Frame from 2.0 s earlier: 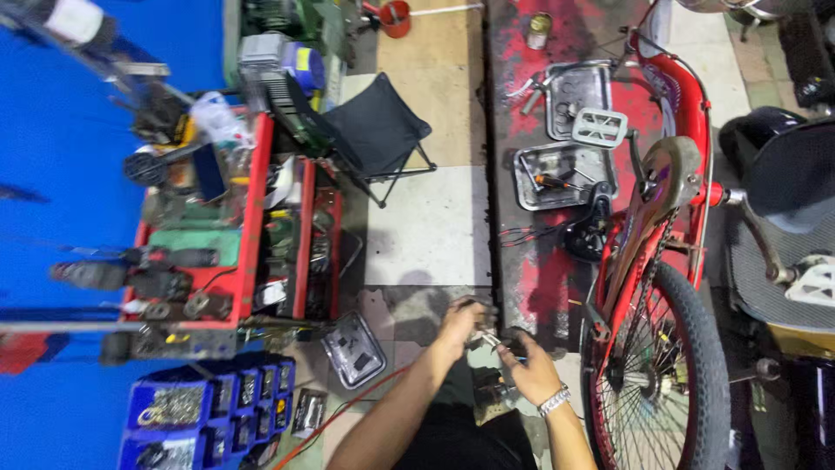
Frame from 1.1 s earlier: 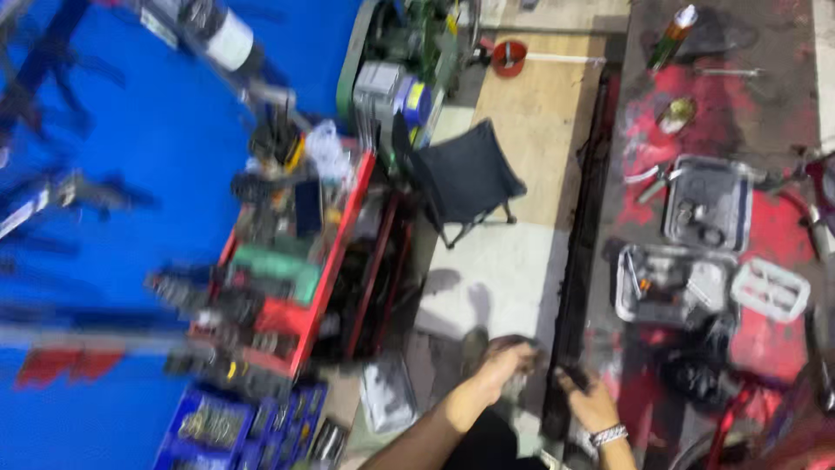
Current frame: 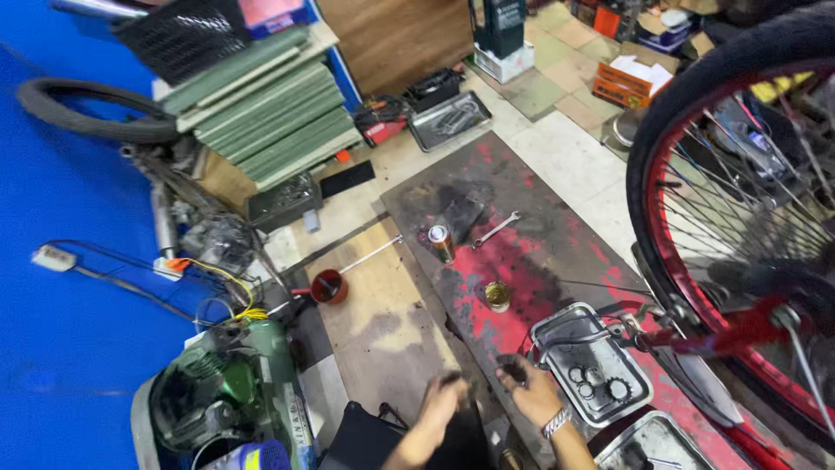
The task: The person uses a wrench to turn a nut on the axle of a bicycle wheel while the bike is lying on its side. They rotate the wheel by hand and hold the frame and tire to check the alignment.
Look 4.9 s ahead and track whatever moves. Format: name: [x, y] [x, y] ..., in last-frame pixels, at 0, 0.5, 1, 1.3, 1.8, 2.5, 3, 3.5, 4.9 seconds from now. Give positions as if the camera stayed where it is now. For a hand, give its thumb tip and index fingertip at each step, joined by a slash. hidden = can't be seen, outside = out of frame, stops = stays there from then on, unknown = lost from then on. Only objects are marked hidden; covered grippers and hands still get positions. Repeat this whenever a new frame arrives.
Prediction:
silver combination wrench: [496, 230] [496, 230] [512, 224] [520, 232] [502, 299] outside outside hidden hidden
long offset ring wrench: [514, 372] hidden hidden hidden [536, 332] outside outside outside outside
left hand: [464, 385]/[469, 381] [498, 256]/[496, 252] [504, 250]/[504, 247] [526, 244]/[525, 247] [497, 302]/[496, 308] outside outside outside outside
right hand: [501, 374]/[502, 364] [512, 313]/[518, 312] unknown

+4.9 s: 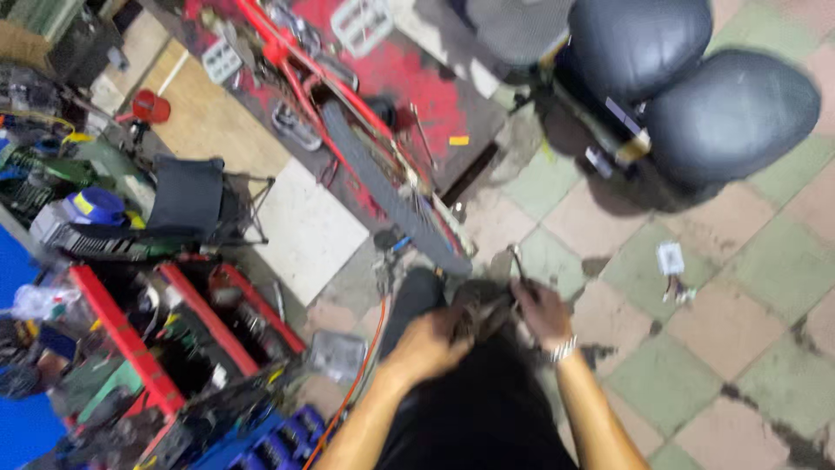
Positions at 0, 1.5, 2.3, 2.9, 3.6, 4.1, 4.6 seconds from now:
silver combination wrench: hidden [396, 251] [416, 237] [412, 237] [397, 238] [377, 237] [387, 216]
long offset ring wrench: [522, 273] [475, 149] stops
left hand: [471, 340]/[466, 315] [405, 264]/[420, 270] [416, 253]/[422, 263] [413, 251]/[421, 259] [405, 256]/[403, 257] [381, 227]/[383, 225] [390, 206]/[389, 206]
right hand: [516, 282]/[516, 293] [466, 175]/[471, 181] [473, 172]/[482, 176] stops

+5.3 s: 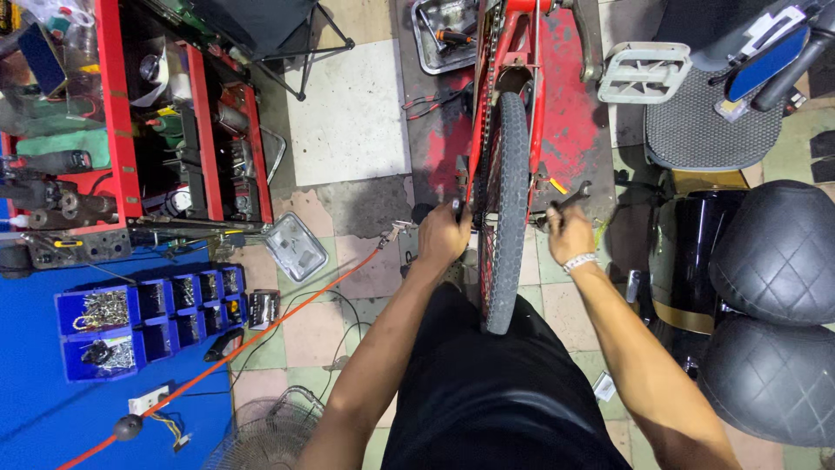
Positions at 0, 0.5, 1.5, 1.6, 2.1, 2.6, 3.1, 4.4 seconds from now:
long offset ring wrench: [564, 204] [553, 183] [562, 250] [573, 233] [545, 191] [543, 250] [574, 235] [552, 273]
right hand: [551, 208]/[559, 214] [557, 158]/[564, 152] [568, 295]/[574, 264] [579, 251]/[584, 226] [554, 146]/[558, 138] [548, 249]/[540, 261] [583, 245]/[588, 226] [557, 325]/[565, 297]

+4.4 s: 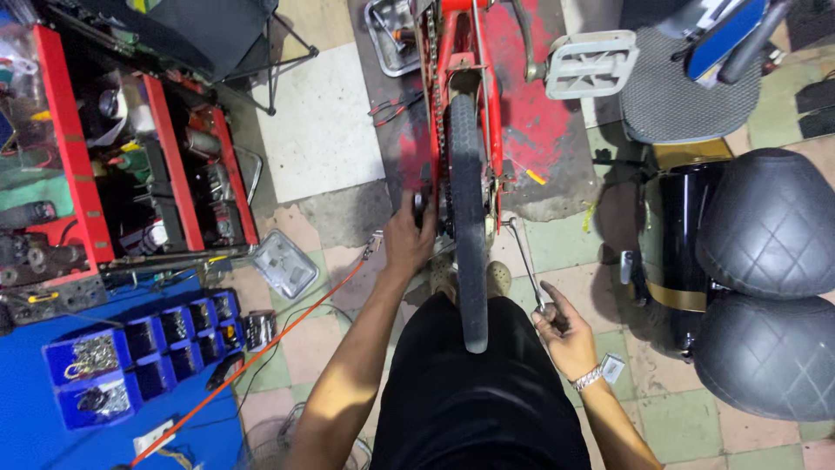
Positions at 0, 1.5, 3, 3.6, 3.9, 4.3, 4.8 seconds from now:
silver combination wrench: [419, 205] [434, 214] [440, 221] [438, 211] [440, 220] stops
long offset ring wrench: [527, 265] [528, 239] [535, 172] [520, 192] [520, 203] [524, 244] [521, 158]
left hand: [432, 204]/[423, 194] [426, 246]/[418, 243] [432, 247]/[425, 244] [428, 236]/[420, 235] [427, 237]/[419, 239] [425, 235]/[416, 235] [433, 239]/[420, 236]
right hand: [534, 316]/[541, 288] [541, 284]/[539, 281] [551, 145]/[566, 128] [518, 224]/[529, 197] [520, 215]/[528, 184] [537, 257]/[541, 239] [549, 146]/[542, 135]

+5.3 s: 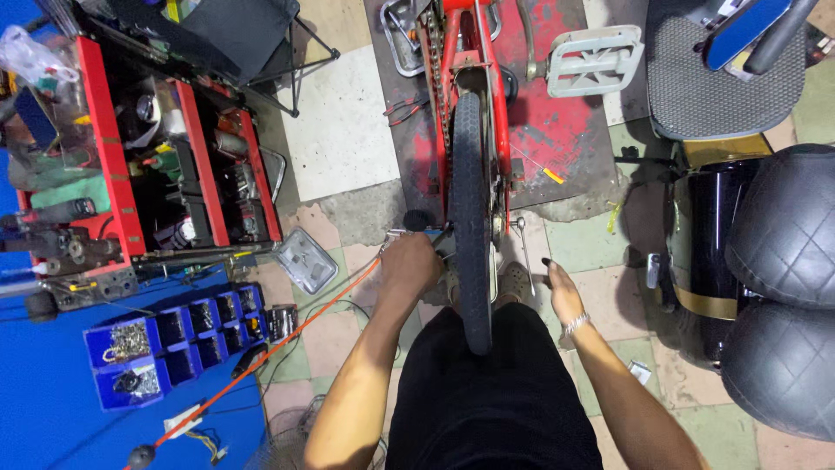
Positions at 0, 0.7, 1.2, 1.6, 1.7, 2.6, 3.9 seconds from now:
long offset ring wrench: [527, 260] [527, 205] [532, 273] [536, 190] [533, 199] [531, 191] [535, 270]
right hand: [553, 261]/[541, 256] [549, 177]/[540, 174] [568, 279]/[556, 271] [567, 164]/[561, 152] [558, 168]/[552, 163] [562, 162]/[554, 155] [563, 276]/[547, 271]

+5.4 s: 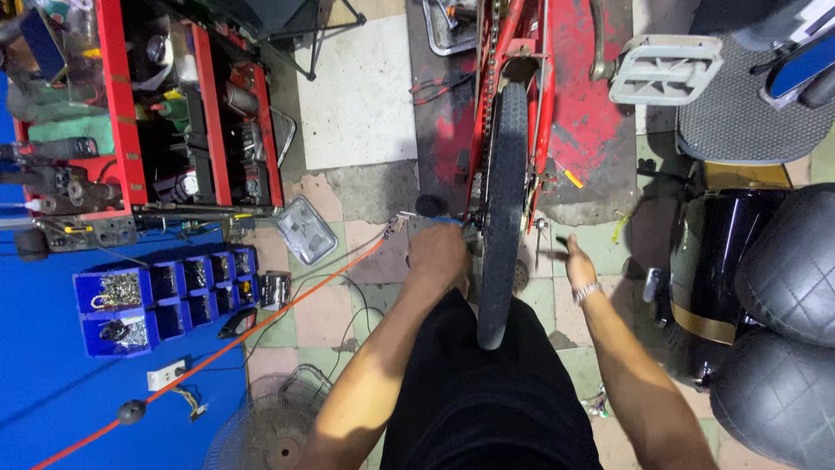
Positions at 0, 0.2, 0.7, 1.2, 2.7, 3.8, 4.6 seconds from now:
long offset ring wrench: [539, 244] [547, 270] [543, 207] [560, 214] [539, 229] [535, 230] [529, 258]
right hand: [571, 233]/[554, 234] [594, 260]/[565, 258] [563, 193]/[551, 193] [605, 223]/[587, 204] [560, 216]/[542, 213] [542, 255]/[544, 226] [530, 269]/[537, 239]

